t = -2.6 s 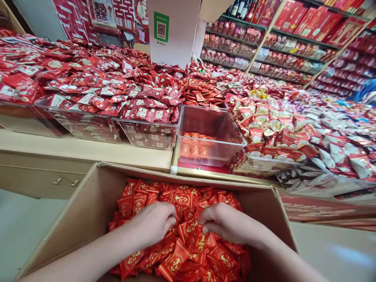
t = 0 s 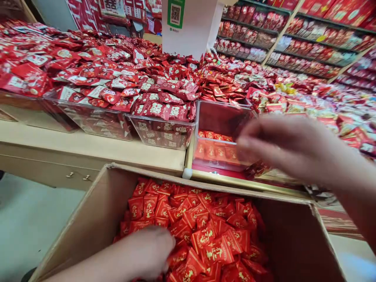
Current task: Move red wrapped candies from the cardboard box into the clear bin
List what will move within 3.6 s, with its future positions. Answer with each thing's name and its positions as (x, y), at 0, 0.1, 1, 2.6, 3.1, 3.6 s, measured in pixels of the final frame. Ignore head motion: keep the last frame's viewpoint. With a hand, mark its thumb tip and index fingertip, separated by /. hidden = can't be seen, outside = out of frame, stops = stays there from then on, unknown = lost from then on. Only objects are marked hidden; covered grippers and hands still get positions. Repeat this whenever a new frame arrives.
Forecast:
red wrapped candy: hidden hidden (204, 209) (200, 129) (204, 136) (199, 132)
left hand: (164, 262)/(170, 257) (167, 235)/(173, 232) (204, 208)/(200, 199) unknown
right hand: (234, 143)/(236, 148) (230, 190)/(230, 195) (210, 226)/(201, 224) (195, 126)/(196, 126) (198, 133)/(201, 132) (217, 108)/(217, 108)

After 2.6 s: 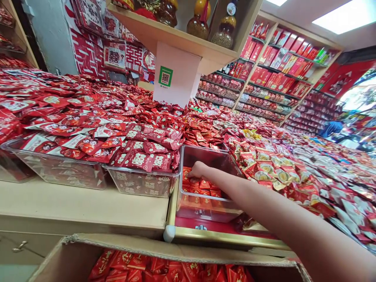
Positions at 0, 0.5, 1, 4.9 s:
right hand: (184, 171)/(185, 169) (187, 176)/(190, 175) (204, 162)/(204, 160) (206, 167)/(213, 165)

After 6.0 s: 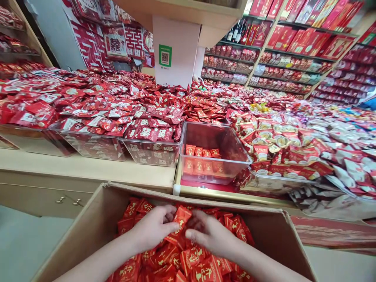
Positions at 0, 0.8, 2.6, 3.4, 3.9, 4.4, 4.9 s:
red wrapped candy: (181, 219) (191, 236) (196, 152) (200, 152) stops
left hand: (179, 226)/(182, 221) (187, 213)/(193, 214) unknown
right hand: (188, 233)/(186, 225) (200, 240)/(192, 232) (191, 166)/(191, 163) (196, 144)/(196, 145) (206, 241)/(205, 245) (196, 216)/(195, 226) (192, 229)/(194, 219)

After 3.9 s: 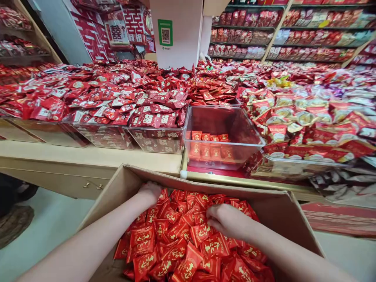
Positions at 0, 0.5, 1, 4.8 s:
left hand: (163, 197)/(163, 192) (198, 208)/(194, 211) (195, 193)/(190, 202) (177, 205)/(177, 201)
right hand: (213, 222)/(212, 225) (201, 200)/(200, 209) (197, 211)/(199, 202) (207, 209)/(203, 210)

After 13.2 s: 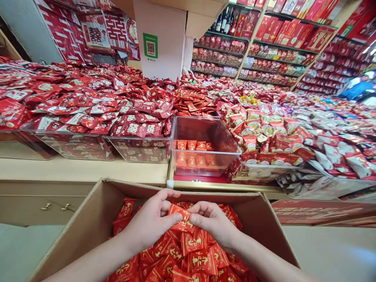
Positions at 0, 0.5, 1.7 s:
left hand: (183, 213)/(181, 197) (169, 190)/(172, 185) (172, 214)/(178, 216)

